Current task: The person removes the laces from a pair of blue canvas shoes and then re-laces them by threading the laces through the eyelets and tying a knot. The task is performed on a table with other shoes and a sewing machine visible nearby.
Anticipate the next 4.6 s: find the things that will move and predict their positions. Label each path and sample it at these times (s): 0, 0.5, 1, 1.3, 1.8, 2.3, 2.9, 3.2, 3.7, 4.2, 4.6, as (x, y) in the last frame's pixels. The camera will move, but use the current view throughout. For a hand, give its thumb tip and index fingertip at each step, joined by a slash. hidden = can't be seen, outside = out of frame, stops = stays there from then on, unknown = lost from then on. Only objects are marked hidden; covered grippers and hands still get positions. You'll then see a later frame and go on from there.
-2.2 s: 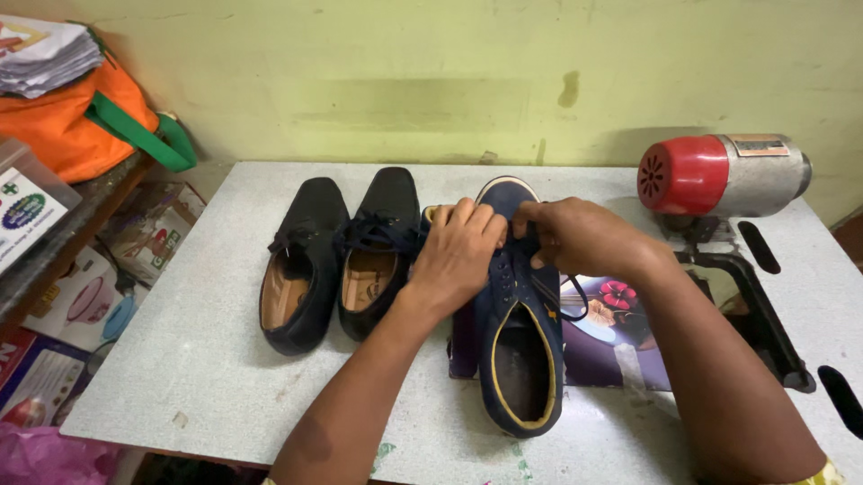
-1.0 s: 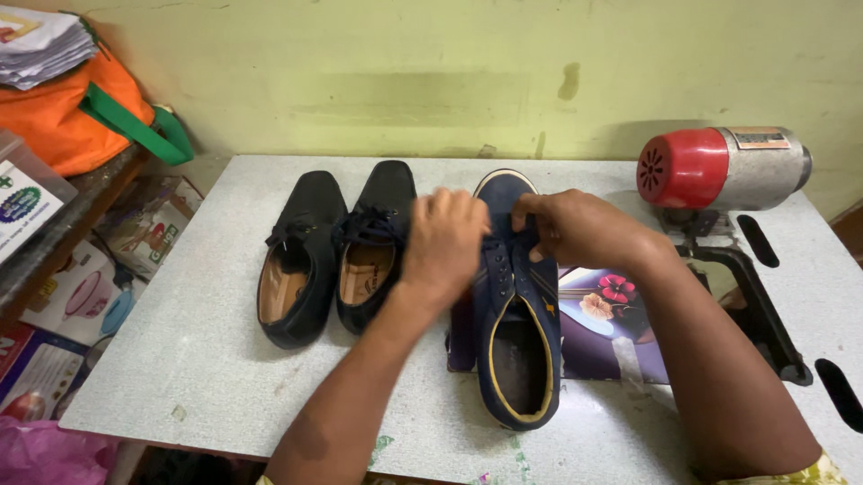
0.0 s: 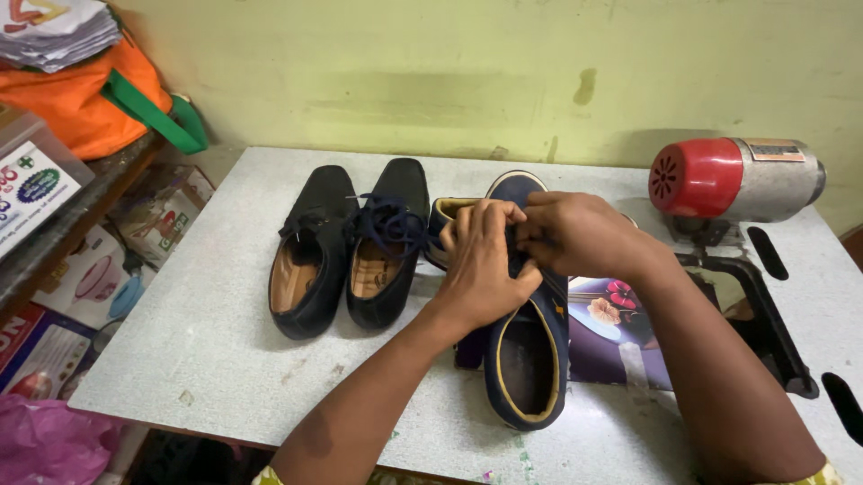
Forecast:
navy shoelace: (518, 242) (534, 228) (517, 238) (538, 227) (517, 235) (520, 236) (561, 218) (515, 236) (557, 213) (535, 226) (546, 231)
right hand: (531, 249)/(527, 239) (552, 227)/(549, 216) (526, 251)/(527, 243) (570, 215)/(576, 204) (534, 231)/(537, 222) (534, 245)/(530, 222) (613, 187)/(613, 178) (523, 243)/(521, 228) (610, 187)/(609, 181) (575, 197)/(572, 193) (603, 218)/(593, 227)

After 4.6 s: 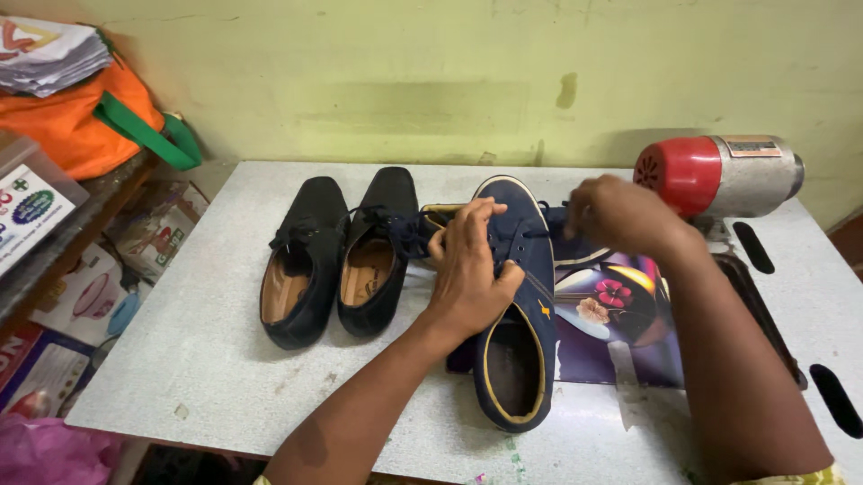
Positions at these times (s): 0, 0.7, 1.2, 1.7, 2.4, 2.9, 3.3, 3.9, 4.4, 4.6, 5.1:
navy shoelace: (533, 234) (502, 240) (492, 238) (505, 239) (490, 224) (492, 233) (483, 222) (482, 237) (474, 272) (471, 261) (478, 257)
left hand: (509, 265)/(495, 205) (503, 252)/(496, 207) (499, 251)/(493, 188) (495, 237)/(495, 192) (481, 214)/(480, 211) (511, 239)/(500, 208) (488, 216)/(484, 207) (502, 225)/(493, 214) (494, 223)/(485, 220) (485, 212)/(480, 214) (501, 238)/(494, 232)
right hand: (587, 220)/(578, 229) (520, 246)/(518, 226) (508, 242)/(500, 221) (528, 241)/(515, 229) (517, 233)/(516, 224) (509, 220)/(504, 208) (520, 221)/(513, 220) (512, 245)/(509, 235) (512, 232)/(507, 205) (520, 234)/(511, 230) (502, 245)/(505, 210)

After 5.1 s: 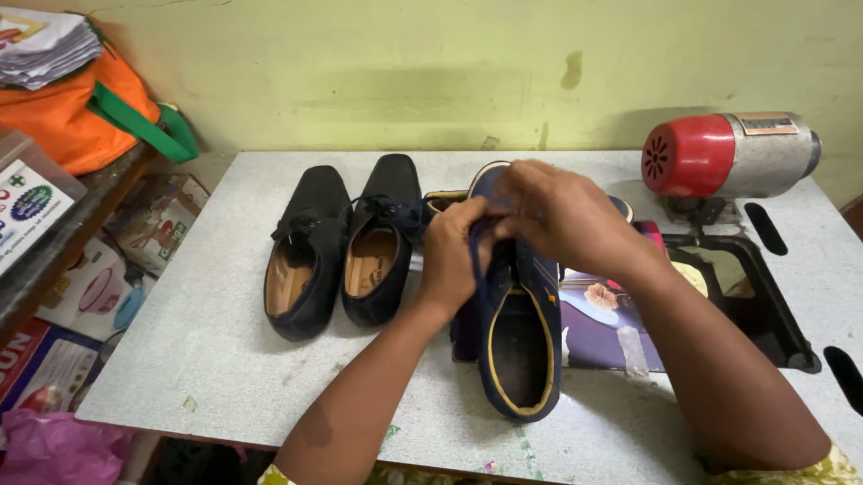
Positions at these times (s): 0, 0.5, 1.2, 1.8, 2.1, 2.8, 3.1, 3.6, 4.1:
navy shoelace: (480, 242) (471, 246) (453, 258) (504, 257) (552, 191) (521, 216) (551, 210) (545, 206) (505, 256)
left hand: (505, 222)/(497, 217) (491, 207)/(476, 180) (463, 187)/(476, 187) (470, 215)/(491, 183) (497, 246)/(510, 199) (501, 244)/(493, 181) (498, 244)/(491, 178) (502, 244)/(491, 168) (502, 247)/(488, 166)
right hand: (505, 230)/(507, 192) (521, 204)/(517, 195) (503, 250)/(500, 196) (526, 214)/(517, 214) (637, 125)/(618, 117) (556, 195)/(526, 170) (578, 193)/(563, 167) (578, 179)/(588, 165) (504, 220)/(503, 203)

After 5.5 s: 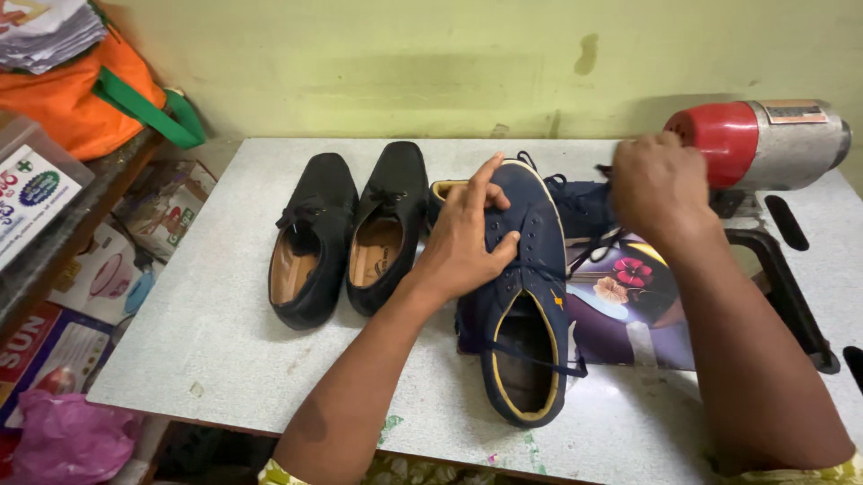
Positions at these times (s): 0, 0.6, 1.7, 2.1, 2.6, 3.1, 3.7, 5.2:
blue canvas sneaker: (523, 291) (516, 288) (514, 295) (524, 299) (529, 288) (543, 295) (543, 284) (544, 281)
navy shoelace: (587, 256) (602, 315) (602, 315) (602, 315) (602, 315) (644, 323) (617, 312) (545, 290)
left hand: (514, 237)/(499, 152) (508, 233)/(517, 195) (503, 231)/(514, 201) (515, 236)/(525, 206) (538, 342)/(560, 241) (550, 326)/(560, 275) (572, 287)/(582, 272) (542, 318)/(528, 271)
right hand: (633, 176)/(635, 172) (692, 205)/(668, 191) (533, 186)/(522, 174) (523, 172)/(519, 160) (608, 180)/(608, 168) (596, 248)/(579, 235) (628, 307)/(598, 291) (564, 279)/(549, 255)

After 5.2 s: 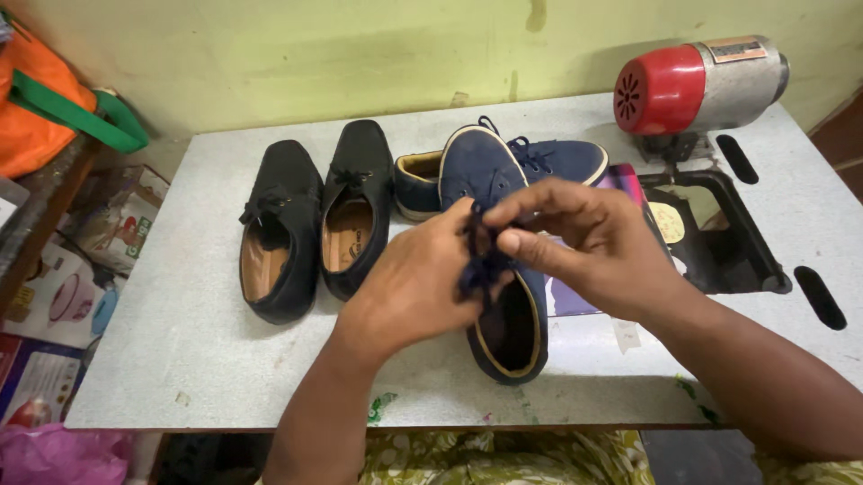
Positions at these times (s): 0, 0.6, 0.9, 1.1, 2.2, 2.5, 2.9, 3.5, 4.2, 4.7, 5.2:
blue canvas sneaker: (496, 251) (496, 251) (497, 254) (499, 254) (486, 254) (432, 231) (392, 187) (407, 162) (418, 156) stops
blue canvas sneaker: (526, 170) (526, 170) (526, 170) (526, 170) (520, 173) (514, 173) (517, 182) (577, 122) (485, 188) (473, 204) (470, 199)
navy shoelace: (483, 259) (515, 319) (528, 327) (506, 322) (506, 322) (506, 322) (506, 322) hidden hidden hidden hidden
navy shoelace: (530, 156) (530, 156) (530, 156) (530, 156) (530, 156) (530, 156) (530, 156) (530, 156) (530, 156) (530, 156) (435, 187)
left hand: (498, 287)/(479, 242) (485, 314)/(504, 295) (491, 339)/(522, 332) (462, 289)/(489, 291) (464, 253)/(491, 210) (360, 212)/(393, 170) (334, 175)/(359, 135) (493, 125)/(473, 116) (406, 126)/(436, 124) (432, 175)/(445, 153) (493, 221)/(473, 152)
right hand: (511, 245)/(495, 222) (604, 297)/(544, 318) (566, 325)/(539, 278) (554, 310)/(537, 287) (531, 200)/(514, 159) (490, 224)/(479, 154) (481, 219)/(482, 167) (634, 164)/(643, 120) (528, 215)/(536, 205) (549, 188)/(530, 173) (485, 215)/(497, 213)

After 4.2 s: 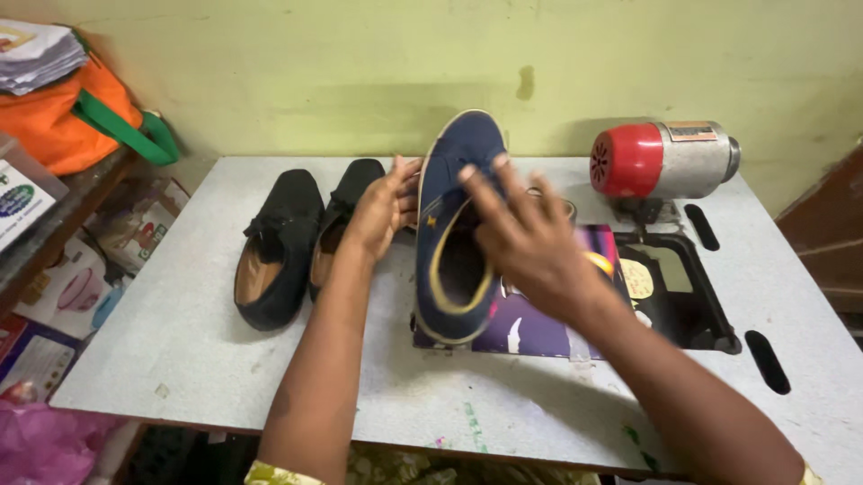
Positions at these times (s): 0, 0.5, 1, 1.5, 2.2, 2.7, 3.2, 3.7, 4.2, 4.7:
blue canvas sneaker: (458, 226) (448, 239) stops
navy shoelace: (468, 182) (468, 182) (403, 209) (406, 205) (472, 168) (456, 197) (435, 211) (431, 214) (440, 205) (456, 201)
left hand: (401, 170)/(428, 172) (415, 211)/(431, 196) (460, 253)/(449, 195) (461, 261)/(445, 192) (458, 254)/(445, 188) (443, 247)/(448, 213) (431, 217)/(448, 211) (432, 222)/(446, 225) (422, 233)/(439, 234) (422, 230)/(443, 230)
right hand: (491, 252)/(498, 244) (508, 230)/(494, 217) (455, 248)/(466, 248) (456, 229)/(459, 222) (582, 126)/(595, 130) (505, 247)/(490, 195) (467, 264)/(450, 202) (469, 231)/(452, 215) (473, 239)/(465, 218) (527, 173)/(534, 165)

